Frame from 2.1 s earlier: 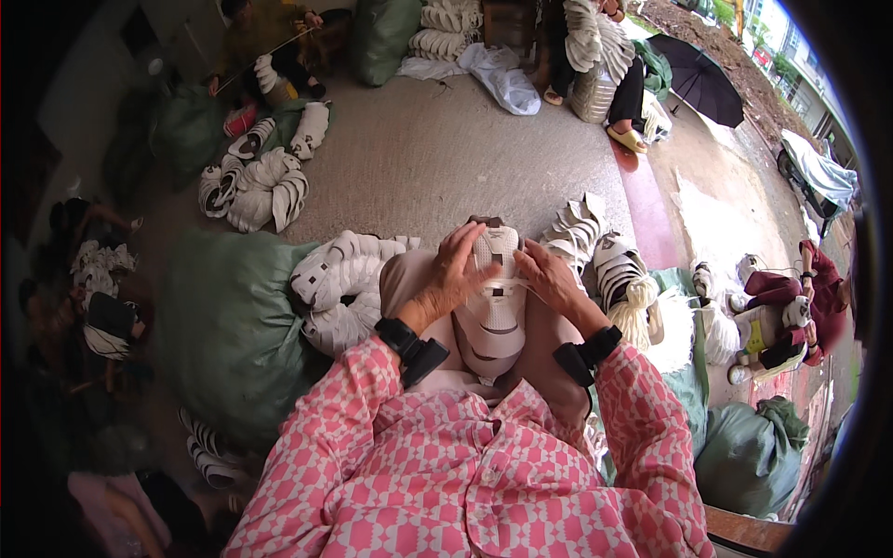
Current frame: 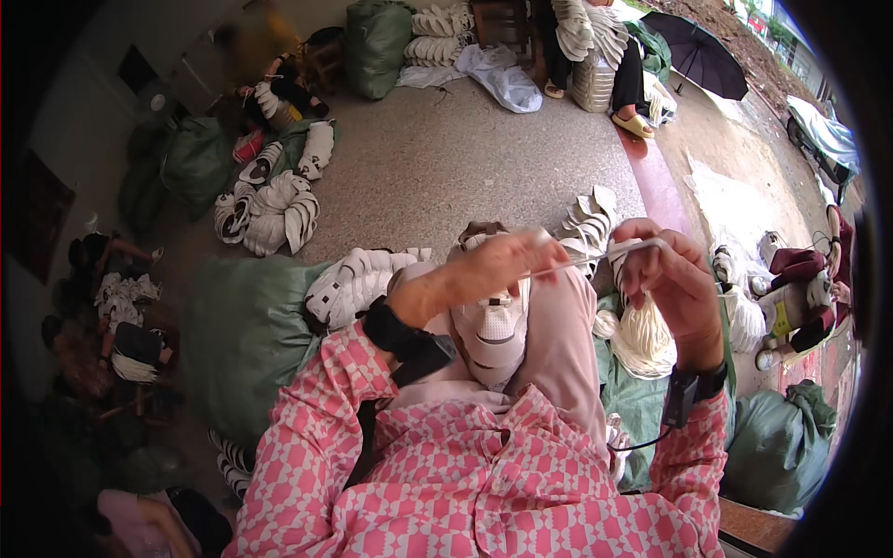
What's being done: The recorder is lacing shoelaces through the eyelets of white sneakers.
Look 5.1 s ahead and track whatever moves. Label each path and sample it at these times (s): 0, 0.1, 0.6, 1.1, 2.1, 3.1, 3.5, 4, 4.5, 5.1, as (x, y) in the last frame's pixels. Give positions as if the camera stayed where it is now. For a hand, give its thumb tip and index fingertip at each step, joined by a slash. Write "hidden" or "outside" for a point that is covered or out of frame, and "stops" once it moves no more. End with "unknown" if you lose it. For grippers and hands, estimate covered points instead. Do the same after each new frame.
white shoelace: (593, 257) (614, 280) (562, 292) (495, 289) (515, 300) (516, 306) (520, 310) (489, 284) (489, 296) (490, 294)
left hand: (549, 248)/(553, 266) (575, 301)/(569, 323) (531, 329)/(511, 357) (228, 270)/(244, 270) (510, 290)/(511, 282) (505, 294)/(505, 285) (509, 296)/(510, 289) (342, 185)/(340, 183) (441, 309)/(430, 292) (471, 300)/(460, 286)
right hand: (671, 240)/(648, 271) (677, 237)/(649, 274) (493, 274)/(484, 265) (694, 271)/(687, 272) (536, 304)/(534, 299) (528, 296)/(530, 280) (526, 302)/(526, 279) (527, 296)/(529, 278) (535, 284)/(530, 273) (527, 300)/(523, 293)

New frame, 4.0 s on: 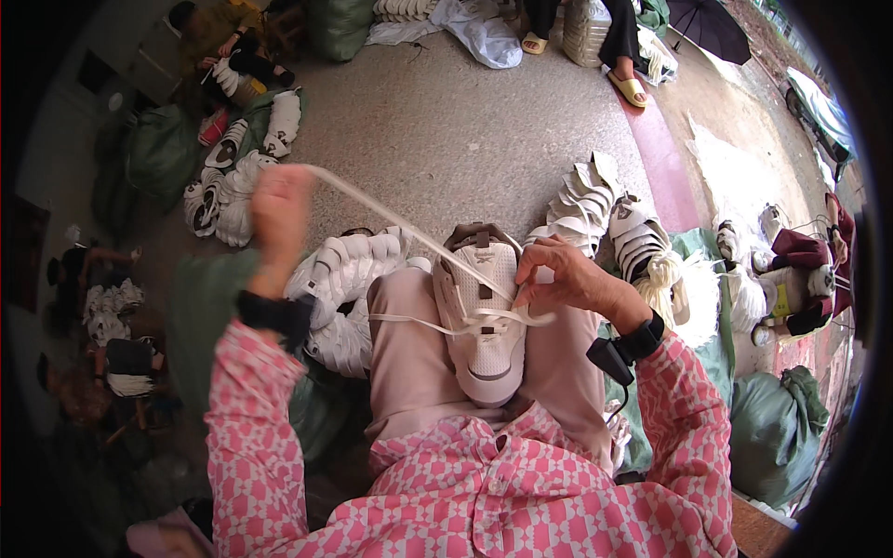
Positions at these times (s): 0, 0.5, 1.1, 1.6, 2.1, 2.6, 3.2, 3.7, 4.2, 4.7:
white shoelace: (474, 286) (476, 307) (477, 308) (481, 310) (483, 311) (467, 322) (407, 314) (465, 320) (470, 314) (473, 312)
left hand: (294, 188)/(293, 186) (422, 322)/(408, 304) (455, 321)/(441, 305) (481, 290)/(465, 280) (480, 283)/(466, 288) (426, 283)/(414, 276) (184, 316)/(196, 325) (181, 334)/(185, 316) (439, 304)/(444, 307) (450, 302)/(445, 307)
right hand: (518, 304)/(521, 283) (528, 293)/(522, 280) (518, 309)/(515, 303) (528, 315)/(514, 306) (516, 312)/(516, 299) (503, 295)/(502, 283) (490, 308)/(486, 302) (716, 279)/(704, 285) (500, 261)/(507, 228) (499, 262)/(505, 235)

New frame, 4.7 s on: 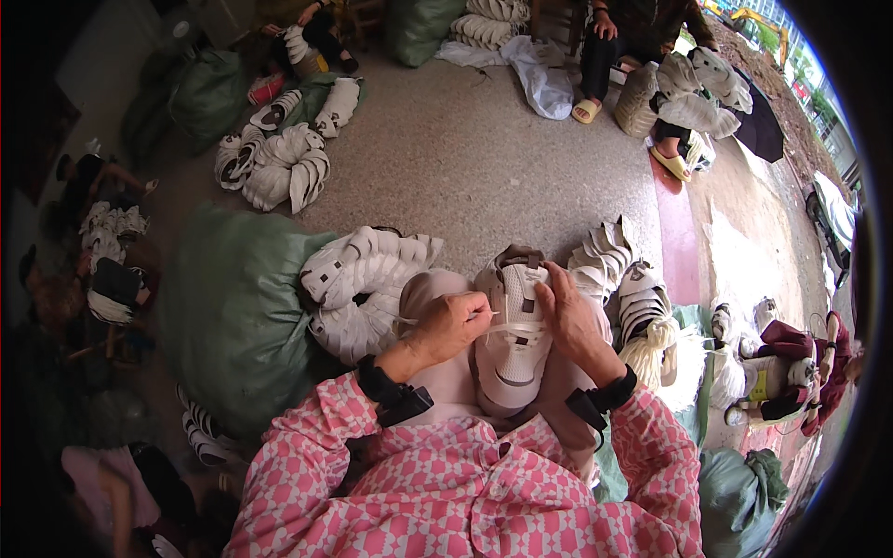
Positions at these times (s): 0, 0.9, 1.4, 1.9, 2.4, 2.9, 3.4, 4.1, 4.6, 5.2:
white shoelace: (505, 326) (492, 327) (539, 315) (550, 307) (574, 304) (557, 301) (550, 327) (470, 318) (658, 298) (593, 297)
left hand: (487, 312)/(480, 316) (490, 317)/(493, 302) (509, 337)/(499, 320) (499, 344)/(504, 327) (556, 323)/(563, 306) (503, 311)/(497, 299) (508, 353)/(512, 345) (216, 297)/(249, 296) (612, 353)/(629, 337) (537, 320)/(537, 308)
right hand: (540, 288)/(548, 266) (513, 318)/(507, 309) (586, 269)/(576, 274) (762, 274)/(762, 264) (808, 283)/(809, 271) (786, 286)/(786, 275) (812, 399)/(797, 402) (569, 338)/(570, 340) (578, 279)/(561, 266) (667, 267)/(643, 253)

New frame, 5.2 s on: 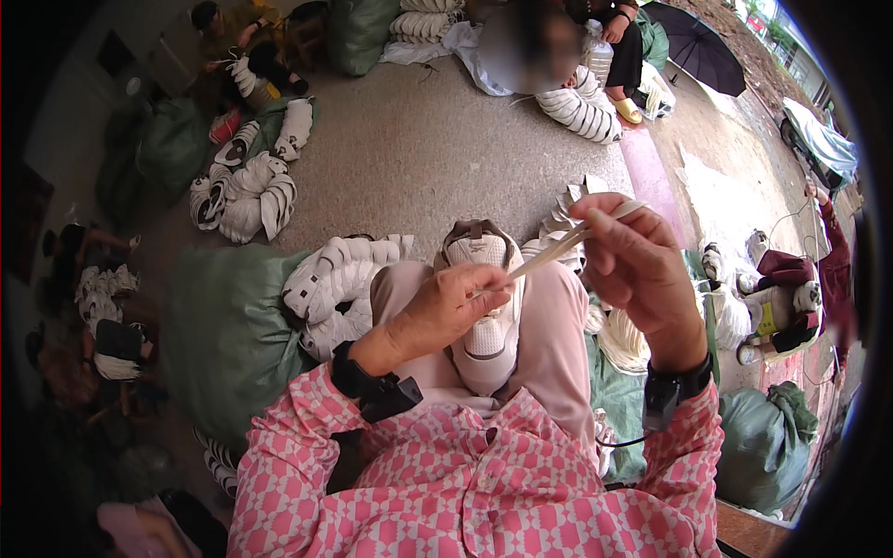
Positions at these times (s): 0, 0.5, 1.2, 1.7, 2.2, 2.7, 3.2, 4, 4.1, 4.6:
white shoelace: (544, 258) (467, 294) (489, 296) (483, 298) (491, 289) (493, 290) (494, 291) (536, 285) (538, 286) (533, 293)
left hand: (497, 293)/(496, 281) (142, 258)/(155, 256) (401, 280)/(412, 266) (463, 283)/(459, 277) (480, 277)/(479, 277) (484, 269)/(482, 258) (484, 263)/(484, 252) (468, 249)/(468, 238) (470, 251)/(471, 238) (465, 280)/(466, 241)
right hand: (610, 211)/(583, 202) (754, 279)/(748, 251) (667, 267)/(658, 256) (516, 289)/(514, 283) (512, 279)/(518, 277) (517, 279)/(514, 273) (523, 291)/(516, 279) (685, 259)/(684, 262) (688, 270)/(687, 272) (668, 286)/(666, 280)

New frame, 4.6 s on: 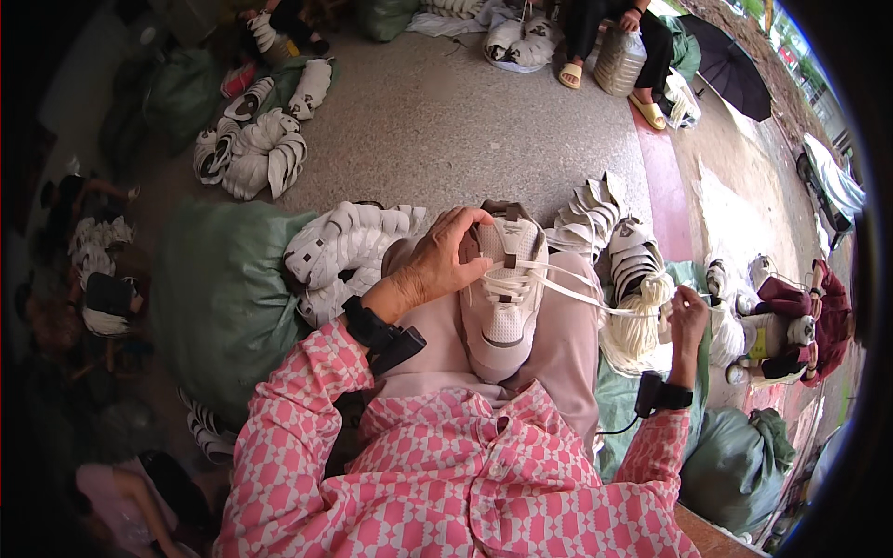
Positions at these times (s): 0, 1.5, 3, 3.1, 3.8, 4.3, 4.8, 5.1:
white shoelace: (541, 282) (503, 286) (511, 283) (500, 270) (499, 272) (501, 286) (499, 274) (487, 273)
left hand: (483, 262)/(488, 220) (492, 264)/(492, 255) (468, 255)/(467, 253) (390, 226)/(394, 222) (428, 276)/(433, 255) (491, 270)/(496, 257) (467, 263)/(461, 279) (374, 291)/(377, 303)
right hand: (677, 292)/(675, 286) (529, 269)/(525, 261) (596, 295)/(596, 293) (605, 294)/(605, 292) (541, 288)/(539, 282) (530, 275)/(524, 265) (535, 292)/(537, 289) (555, 267)/(543, 260)

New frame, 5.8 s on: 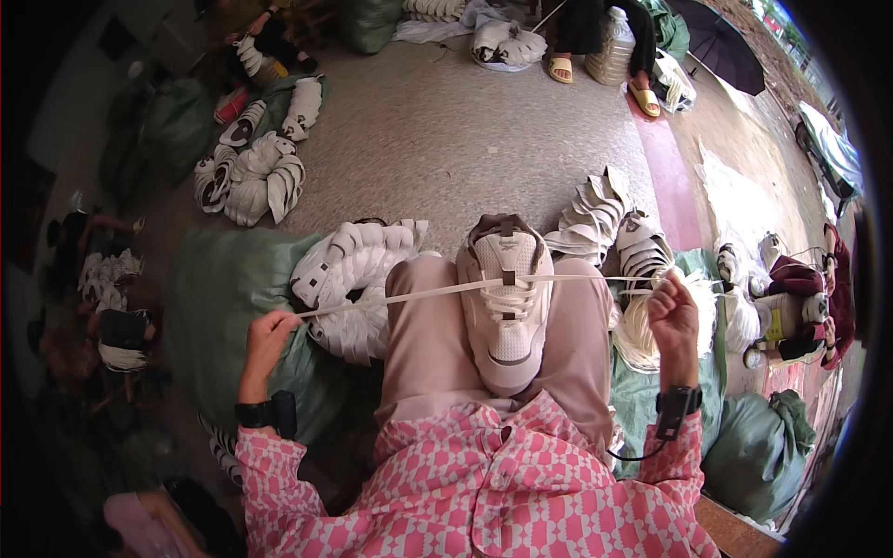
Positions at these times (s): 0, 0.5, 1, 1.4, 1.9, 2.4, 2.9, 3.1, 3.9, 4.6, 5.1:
white shoelace: (502, 286) (504, 284) (506, 285) (509, 296) (515, 294) (519, 294) (496, 262) (485, 276) (502, 276) stops
left hand: (294, 322)/(297, 326) (412, 305)/(415, 292) (517, 268)/(516, 263) (519, 282)/(518, 275) (520, 282)/(519, 274) (519, 282)/(518, 275) (341, 157)/(338, 155) (334, 219)/(331, 212) (476, 261)/(468, 247) (485, 262)/(473, 253) (434, 299)/(456, 308)
right hand: (674, 277)/(669, 273) (698, 296)/(694, 285) (567, 271)/(561, 266) (550, 293)/(547, 290) (547, 282)/(540, 289) (539, 282)/(530, 243) (543, 274)/(529, 246) (552, 264)/(535, 245) (547, 299)/(542, 282) (550, 284)/(555, 277) (567, 263)/(574, 258)

